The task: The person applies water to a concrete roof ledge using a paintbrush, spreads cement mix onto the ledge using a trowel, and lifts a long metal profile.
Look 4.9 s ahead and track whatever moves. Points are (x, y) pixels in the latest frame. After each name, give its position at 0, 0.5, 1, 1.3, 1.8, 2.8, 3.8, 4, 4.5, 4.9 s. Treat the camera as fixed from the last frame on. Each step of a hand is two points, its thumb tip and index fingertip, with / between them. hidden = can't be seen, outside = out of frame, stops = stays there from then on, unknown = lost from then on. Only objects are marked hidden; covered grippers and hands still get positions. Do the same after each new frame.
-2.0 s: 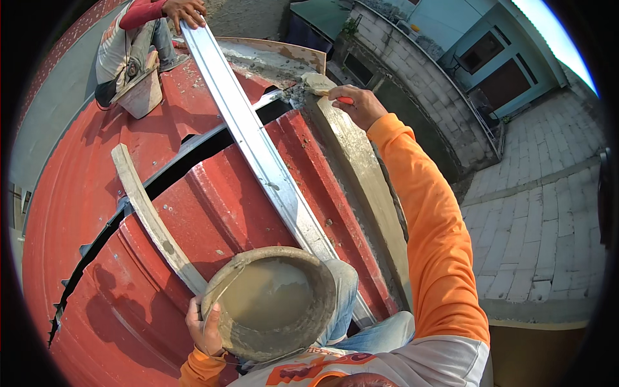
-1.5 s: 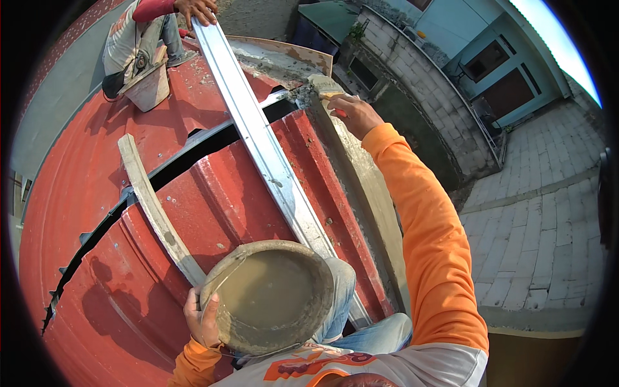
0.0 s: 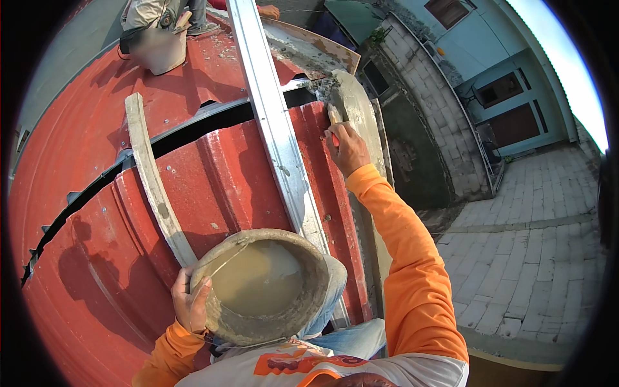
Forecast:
wooden paintbrush with red tip: (335, 124) (341, 130) (355, 83) (379, 71) (390, 115) (394, 208) (403, 165) (393, 137) (409, 294) (396, 269)
left hand: (205, 279)/(205, 270) (205, 279)/(205, 269) (205, 281)/(203, 271) (199, 280)/(198, 270) (199, 276)/(197, 269) (200, 275)/(199, 254) (200, 273)/(201, 257) (201, 274)/(201, 255) (200, 273)/(200, 252) (200, 272)/(204, 257)
right hand: (327, 133)/(330, 128) (344, 128)/(347, 126) (356, 89)/(357, 84) (385, 72)/(387, 70) (408, 118)/(408, 120) (396, 219)/(399, 217) (407, 176)/(408, 173) (396, 140)/(398, 141) (413, 292)/(415, 292) (427, 264)/(422, 261)

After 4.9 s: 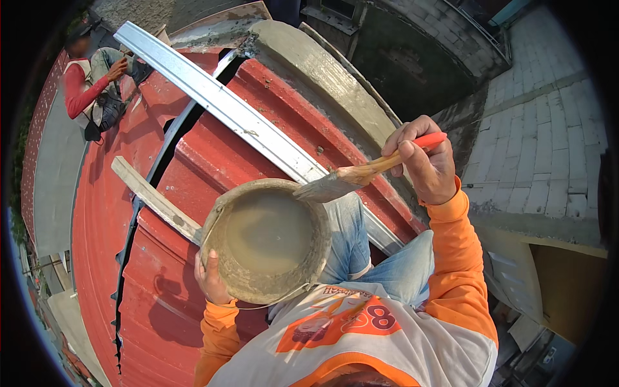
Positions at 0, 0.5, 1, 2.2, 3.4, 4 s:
cement-stained bucket with wire handle: (266, 241) (263, 240) (267, 240) (262, 243) (224, 181) (248, 125)
wooden paintbrush with red tip: (369, 168) (300, 228) (307, 213) (341, 124) stops
left hand: (210, 249)/(215, 237) (209, 249)/(212, 238) (213, 248)/(216, 240) (222, 243)/(222, 238) (229, 219)/(218, 205) (239, 229)/(232, 208)
right hand: (403, 148)/(402, 148) (298, 218)/(306, 212) (311, 195)/(320, 190) (244, 309)/(239, 299) (265, 19)/(222, 90) outside

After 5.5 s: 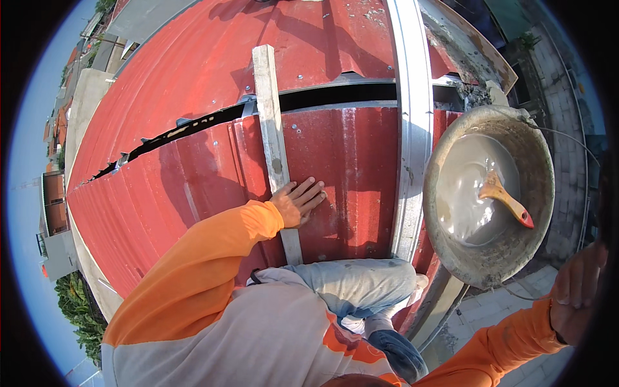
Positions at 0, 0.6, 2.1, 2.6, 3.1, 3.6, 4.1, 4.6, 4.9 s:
cement-stained bucket with wire handle: (488, 196) (474, 138) (444, 214) (429, 232) (446, 87) outside outside outside outside
left hand: (307, 212)/(324, 194) (309, 214)/(324, 196) (312, 216)/(324, 198) (285, 76)/(262, 77) (292, 81)/(271, 81) (287, 81)/(265, 82) (281, 84)/(260, 82) (250, 56)/(255, 63) (273, 42)/(283, 41)

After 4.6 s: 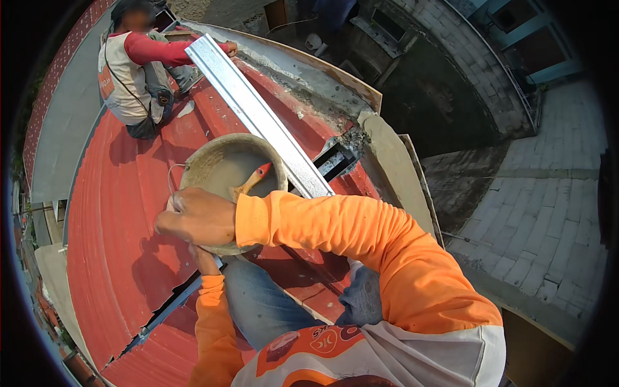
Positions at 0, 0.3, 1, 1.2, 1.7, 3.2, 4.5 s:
cement-stained bucket with wire handle: (234, 179) (228, 189) (235, 196) (233, 195) (235, 197) stops
wooden paintbrush with red tip: (251, 182) (251, 182) (235, 195) (222, 182) (333, 54) (312, 75) (224, 161)
left hand: (193, 237)/(196, 231) (206, 234)/(208, 221) (215, 234)/(209, 224) (214, 235)/(210, 225) (211, 240)/(206, 230) (214, 242)/(206, 231) (216, 237)/(209, 223)
right hand: (170, 223)/(183, 227) (181, 258)/(188, 246) (256, 180)/(257, 175) (239, 191)/(234, 175) (350, 15)/(348, 32) (310, 62)/(321, 61) (236, 181)/(239, 173)

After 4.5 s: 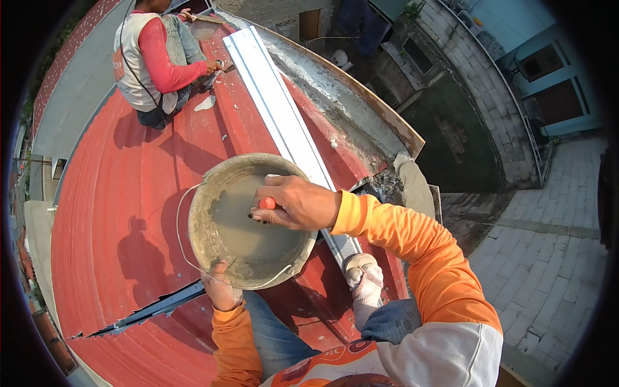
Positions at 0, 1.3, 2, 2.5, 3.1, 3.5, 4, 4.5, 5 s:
wooden paintbrush with red tip: (264, 206) (337, 112) (302, 176) (371, 96) (328, 114) (285, 177) (348, 86) (345, 95) (270, 198)
left hand: (222, 265)/(215, 246) (222, 272)/(216, 261) (218, 269)/(205, 252) (217, 272)/(205, 254) (218, 269)/(208, 252) (218, 273)/(205, 256) (215, 272)/(204, 255) (216, 270)/(204, 252) (218, 271)/(207, 247)
right hand: (261, 217)/(265, 207) (343, 114)/(341, 109) (317, 147)/(318, 155) (382, 90)/(380, 96) (371, 97)/(359, 99) (294, 153)/(295, 160) (353, 91)/(355, 87) (350, 94)/(352, 90) (278, 197)/(277, 191)

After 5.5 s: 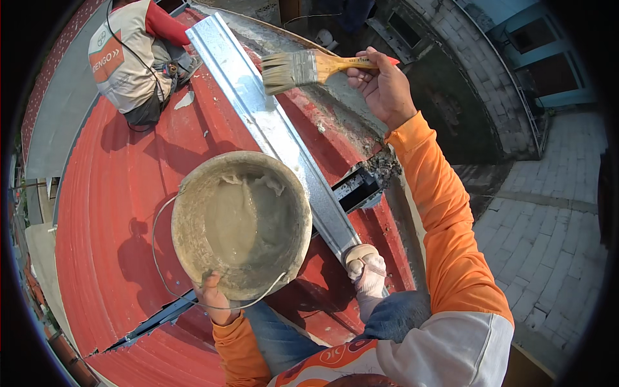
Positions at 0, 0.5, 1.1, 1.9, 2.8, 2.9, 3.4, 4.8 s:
cement-stained bucket with wire handle: (242, 225) (238, 226) (239, 225) (241, 225) (241, 225) (243, 225) (239, 227) (206, 190)
wooden paintbrush with red tip: (327, 66) (338, 62) (340, 75) (257, 208) (339, 75) (344, 72) (259, 212) (220, 157)
left hand: (210, 276)/(204, 264) (210, 279)/(198, 260) (214, 278)/(196, 254) (213, 276)/(201, 256) (213, 277)/(201, 258) (213, 275)/(202, 258) (213, 276)/(203, 253) (171, 253)/(164, 246)
right hand: (371, 49)/(359, 56) (344, 69)/(347, 62) (344, 76)/(345, 69) (257, 211)/(258, 204) (345, 74)/(347, 66) (347, 73)/(348, 67) (254, 181)/(262, 181) (128, 239)/(151, 240)

